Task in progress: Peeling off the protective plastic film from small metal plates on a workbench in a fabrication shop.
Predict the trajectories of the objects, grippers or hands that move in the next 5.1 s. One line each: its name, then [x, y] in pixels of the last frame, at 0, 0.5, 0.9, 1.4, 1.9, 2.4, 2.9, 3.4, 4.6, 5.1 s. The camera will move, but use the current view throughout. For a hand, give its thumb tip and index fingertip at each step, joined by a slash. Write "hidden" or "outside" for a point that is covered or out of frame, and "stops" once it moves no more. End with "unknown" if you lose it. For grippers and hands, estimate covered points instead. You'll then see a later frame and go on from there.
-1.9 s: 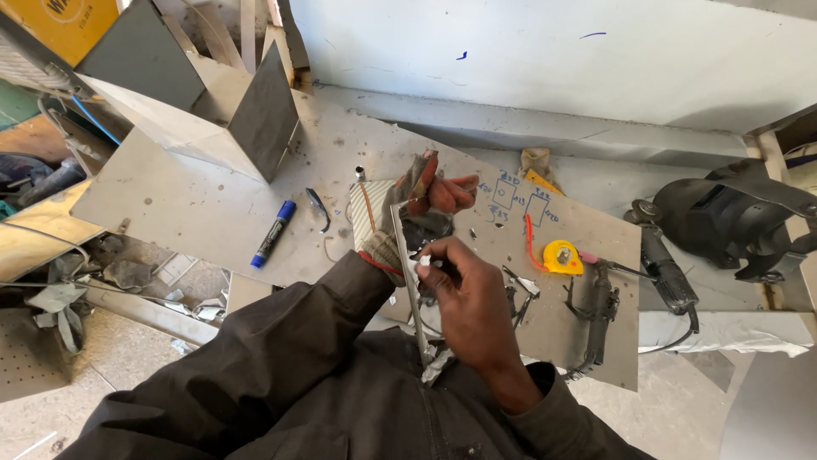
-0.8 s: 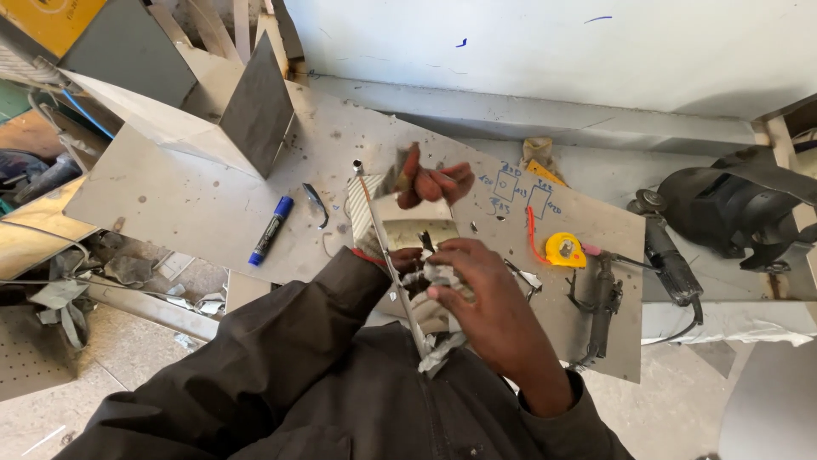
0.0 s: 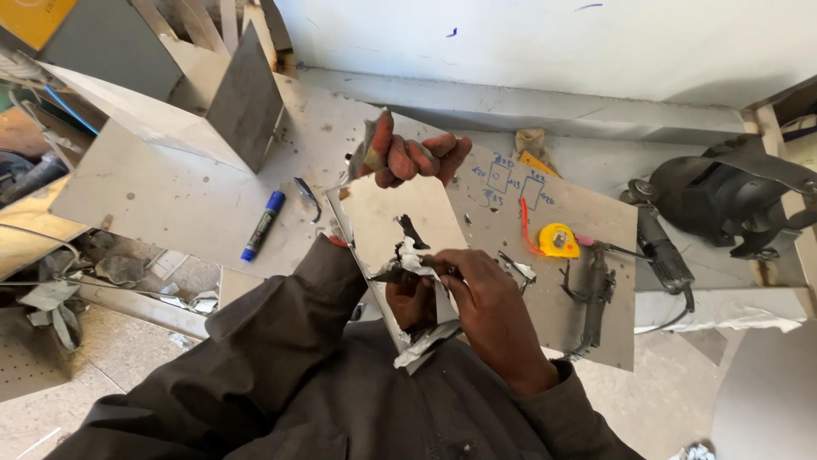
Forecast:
small shiny metal plate: [401, 262] [397, 263] [402, 262] [401, 264] [404, 266] [409, 273] [408, 271] [409, 269] [410, 277] [405, 271]
torn protective plastic film: [414, 259] [409, 261] [412, 263] [427, 282] [431, 340] [454, 358] [457, 339] [456, 340] [462, 353] [459, 350]
left hand: [381, 128]/[401, 183] [375, 132]/[393, 185] [380, 136]/[392, 188] [376, 130]/[388, 189] [375, 139]/[393, 190] [380, 132]/[399, 191] [386, 136]/[407, 184] [383, 165]/[400, 149] [400, 186]/[406, 148] [390, 137]/[408, 184]
right hand: [446, 280]/[435, 263] [452, 277]/[439, 270] [439, 294]/[438, 273] [444, 293]/[441, 288] [466, 312]/[450, 306] [476, 318]/[471, 320] [450, 301]/[443, 292] [449, 295]/[439, 297] [453, 307]/[440, 306] [458, 299]/[449, 308]

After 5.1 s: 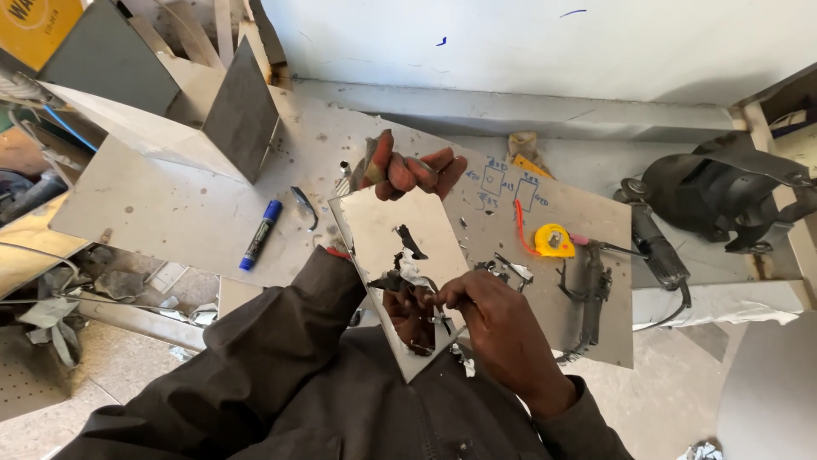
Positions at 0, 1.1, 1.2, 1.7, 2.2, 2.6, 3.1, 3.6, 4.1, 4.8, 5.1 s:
torn protective plastic film: [460, 350] [462, 348] [461, 350] [451, 339] [463, 350] [461, 346] [472, 355] [484, 358] [510, 349] hidden hidden
left hand: [386, 144]/[405, 189] [401, 160]/[407, 184] [411, 183]/[415, 162] [394, 150]/[406, 195] [383, 147]/[403, 188] [376, 152]/[398, 185] [400, 164]/[437, 159] [390, 155]/[425, 187] [362, 150]/[394, 164] [353, 155]/[375, 185] [355, 150]/[381, 191]
right hand: [458, 300]/[449, 309] [454, 313]/[443, 315] [454, 311]/[446, 309] [444, 325]/[446, 313] [445, 321]/[439, 307] [462, 328]/[456, 330] [474, 333]/[464, 340] [483, 348]/[479, 357] [547, 357]/[539, 361] [476, 323]/[471, 318] [456, 336]/[453, 324]

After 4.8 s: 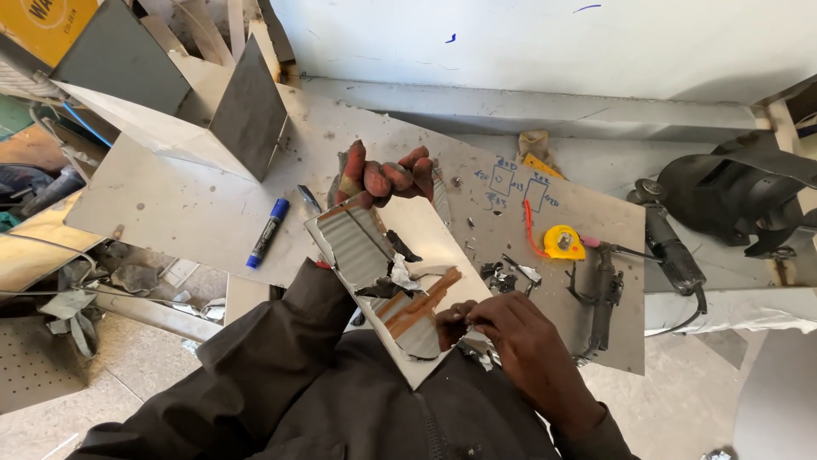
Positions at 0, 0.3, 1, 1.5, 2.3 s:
small shiny metal plate: [401, 279] [397, 271] [384, 270] [390, 284] [391, 276]
left hand: [353, 154]/[375, 185] [354, 150]/[379, 192] [347, 146]/[375, 177] [350, 158]/[374, 202] [352, 162]/[373, 200]
right hand: [475, 327]/[470, 321] [455, 340]/[451, 327] [408, 362]/[406, 357] [419, 359]/[420, 356] [419, 353]/[418, 352]

